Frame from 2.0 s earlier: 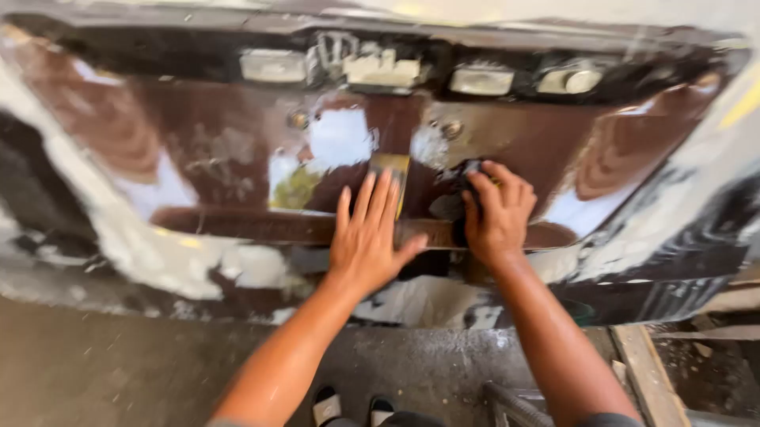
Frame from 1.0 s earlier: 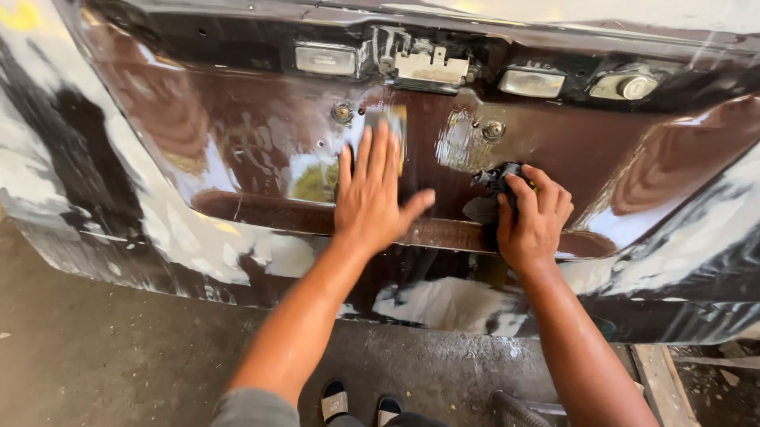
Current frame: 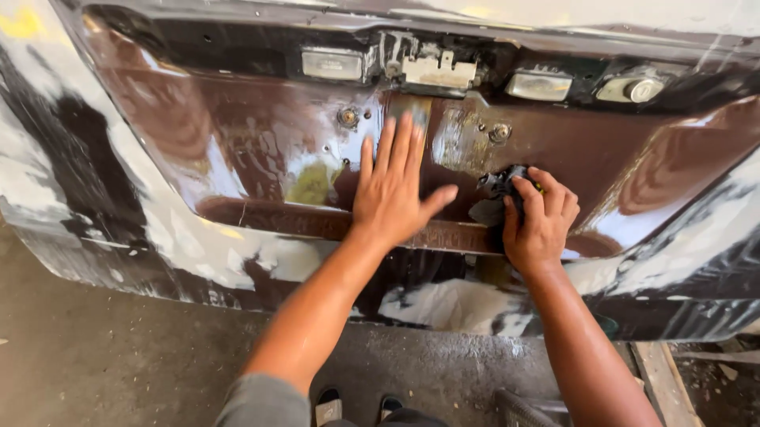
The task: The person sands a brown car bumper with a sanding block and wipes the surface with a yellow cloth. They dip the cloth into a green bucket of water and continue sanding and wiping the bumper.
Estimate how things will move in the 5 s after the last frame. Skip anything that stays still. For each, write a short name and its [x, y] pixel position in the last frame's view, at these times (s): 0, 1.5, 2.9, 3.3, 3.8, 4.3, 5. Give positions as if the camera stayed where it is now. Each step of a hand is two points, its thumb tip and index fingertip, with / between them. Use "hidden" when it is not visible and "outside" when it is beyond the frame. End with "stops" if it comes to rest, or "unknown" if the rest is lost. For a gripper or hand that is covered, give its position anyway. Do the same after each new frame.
grey and yellow sanding block: [406, 123] [465, 110] [408, 133] [359, 188] [352, 199] [367, 192] [302, 125]
grey and yellow cloth: [505, 190] [512, 185] [492, 194] [375, 132] [335, 156] [379, 135] [356, 166]
left hand: [459, 186]/[416, 122] [509, 188]/[469, 119] [455, 196]/[415, 136] [404, 241]/[365, 191] [394, 253]/[362, 199] [394, 261]/[369, 199] [348, 206]/[311, 135]
right hand: [509, 198]/[517, 179] [503, 197]/[512, 178] [487, 207]/[500, 178] [381, 148]/[370, 123] [361, 158]/[345, 137] [393, 145]/[384, 136] [356, 186]/[357, 162]

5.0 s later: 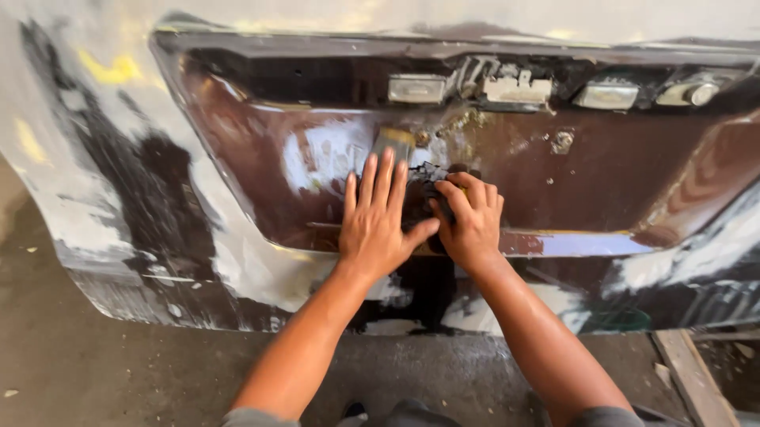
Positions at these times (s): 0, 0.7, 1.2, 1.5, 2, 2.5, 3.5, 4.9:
grey and yellow sanding block: [391, 152] [405, 153] [388, 142] [378, 193] [374, 203] [384, 193] [386, 158] [380, 177]
grey and yellow cloth: [437, 186] [470, 184] [464, 185] [467, 186] [462, 190] [460, 182] [427, 182] [431, 185]
left hand: [437, 224]/[397, 160] [442, 222]/[407, 161] [437, 202]/[399, 142] [417, 243]/[380, 186] [419, 254]/[376, 201] [422, 257]/[383, 199] [423, 219]/[389, 154] [421, 239]/[384, 174]
right hand: [436, 205]/[440, 183] [467, 192]/[475, 179] [467, 194]/[473, 181] [469, 192]/[476, 177] [465, 193]/[474, 179] [462, 185]/[472, 165] [429, 197]/[435, 177] [429, 200]/[436, 182]

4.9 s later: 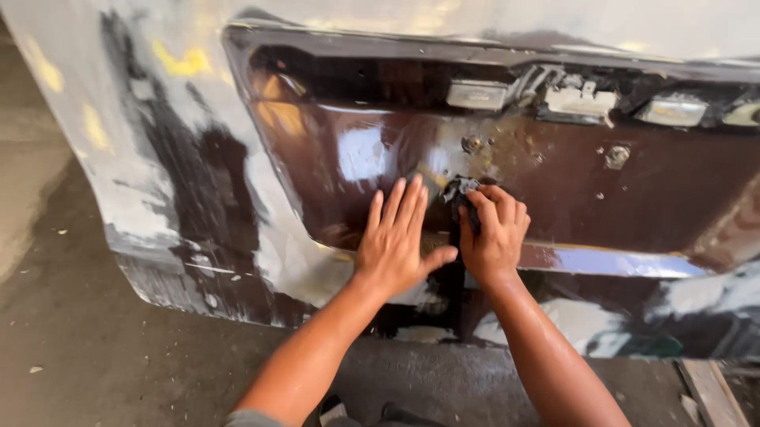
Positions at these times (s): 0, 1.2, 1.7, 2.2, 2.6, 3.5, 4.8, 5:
grey and yellow sanding block: [414, 190] [400, 166] [414, 196] [417, 211] [424, 158] [407, 172] [341, 128] [368, 214]
grey and yellow cloth: [467, 199] [463, 204] [464, 201] [466, 201] [466, 203] [461, 208] [421, 202] [422, 201]
left hand: [455, 254]/[418, 187] [447, 233]/[400, 170] [451, 268]/[414, 197] [453, 280]/[417, 214] [466, 235]/[425, 167] [448, 242]/[404, 173] [396, 189]/[340, 133] [411, 270]/[361, 211]
right hand: [464, 214]/[471, 197] [463, 215]/[469, 197] [462, 212]/[469, 195] [462, 215]/[469, 199] [465, 218]/[470, 199] [462, 215]/[468, 197] [422, 216]/[423, 196] [418, 215]/[421, 196]

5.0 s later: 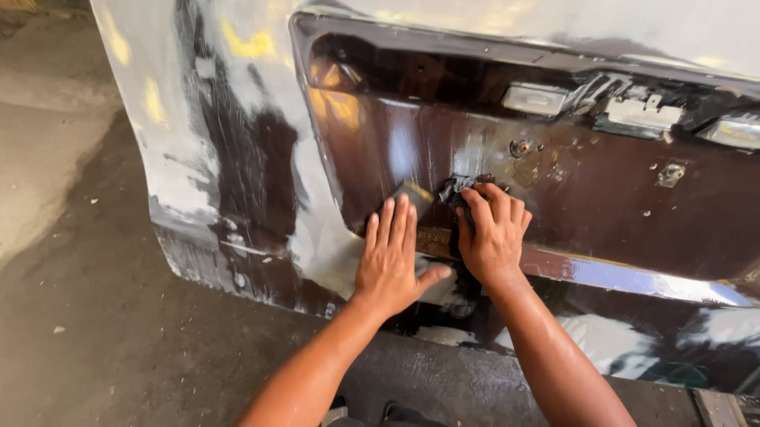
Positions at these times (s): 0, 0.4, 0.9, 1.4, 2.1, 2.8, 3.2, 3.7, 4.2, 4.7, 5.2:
grey and yellow sanding block: [407, 204] [408, 168] [428, 198] [408, 203] [346, 98] [347, 145] [319, 100] [338, 141] [341, 152] [344, 168] [311, 108]
grey and yellow cloth: [463, 197] [454, 207] [403, 218] [374, 208] [304, 164] [281, 144] stops
left hand: [445, 265]/[401, 200] [446, 239]/[405, 168] [422, 268]/[398, 200] [374, 227]/[361, 191] [308, 181]/[289, 141] [303, 137]/[261, 113] [292, 137]/[259, 113] [299, 139]/[265, 112] stops
right hand: [458, 210]/[463, 191] [456, 231]/[459, 204] [423, 212]/[421, 190] [389, 243]/[404, 206] [315, 189]/[337, 109] [322, 230]/[342, 157] [294, 188]/[316, 107] [335, 178]/[329, 150] [338, 166]/[338, 107] [342, 170]/[337, 142] [300, 98]/[301, 81]

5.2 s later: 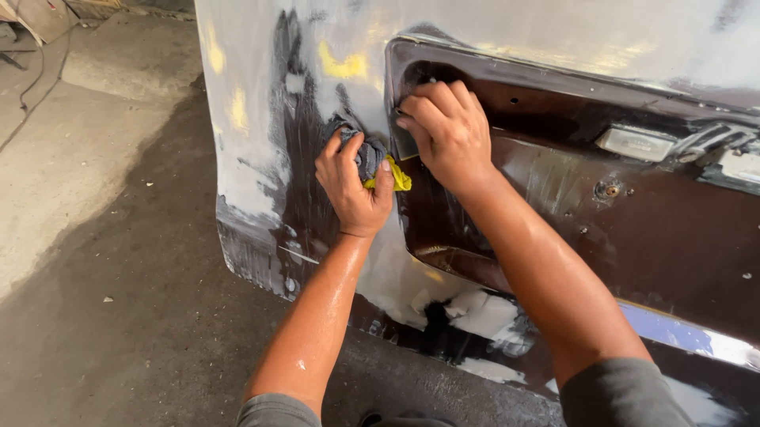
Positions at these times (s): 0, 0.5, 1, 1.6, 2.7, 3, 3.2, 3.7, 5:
grey and yellow sanding block: [410, 133] [413, 127] [409, 138] [421, 212] [424, 155] [431, 154] [434, 152] [435, 149] [440, 108]
grey and yellow cloth: [369, 160] [372, 161] [369, 160] [370, 166] [376, 167] [379, 168] [383, 167] [385, 167] [394, 190]
left hand: [388, 161]/[359, 134] [389, 162]/[362, 134] [385, 163]/[358, 135] [383, 164]/[357, 137] [388, 163]/[361, 136] [392, 162]/[365, 135] [396, 162]/[369, 135] [386, 170]/[372, 135] [407, 207]/[389, 168]
right hand: [401, 122]/[406, 108] [412, 120]/[412, 114] [404, 128]/[411, 115] [431, 209]/[424, 200] [416, 179]/[423, 159] [420, 207]/[420, 159] [429, 196]/[424, 159] [441, 195]/[427, 158] [434, 157]/[424, 121]

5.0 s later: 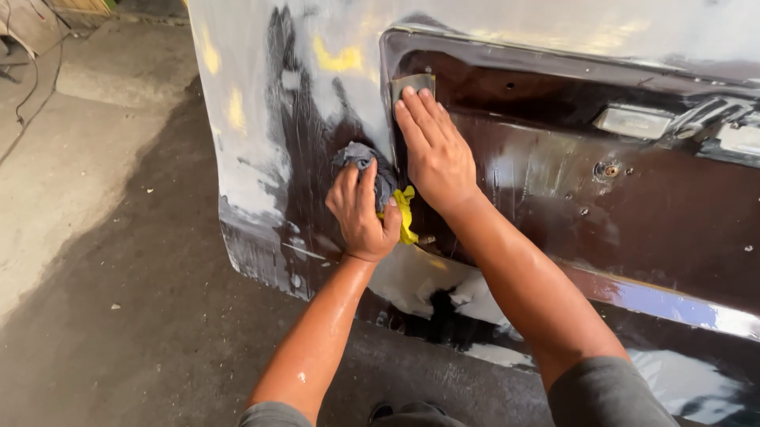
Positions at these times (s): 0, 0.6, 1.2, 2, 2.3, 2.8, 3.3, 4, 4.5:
grey and yellow sanding block: [414, 98] [440, 217] [433, 212] [413, 119] [428, 178] [447, 195] [436, 225] [509, 255] [533, 261]
grey and yellow cloth: [376, 184] [437, 121] [411, 148] [386, 163] [387, 167] [384, 171] [388, 175] [388, 180] [402, 187]
left hand: [391, 199]/[370, 162] [458, 123]/[438, 107] [425, 147]/[407, 138] [391, 151]/[371, 143] [389, 153]/[371, 144] [388, 154]/[368, 146] [387, 156]/[373, 148] [391, 157]/[375, 149] [416, 163]/[391, 154]
right hand: [414, 147]/[400, 112] [458, 254]/[438, 222] [453, 254]/[433, 225] [418, 166]/[406, 128] [441, 223]/[420, 192] [472, 235]/[445, 207] [454, 266]/[431, 230] [525, 296]/[507, 262] [536, 298]/[524, 270]

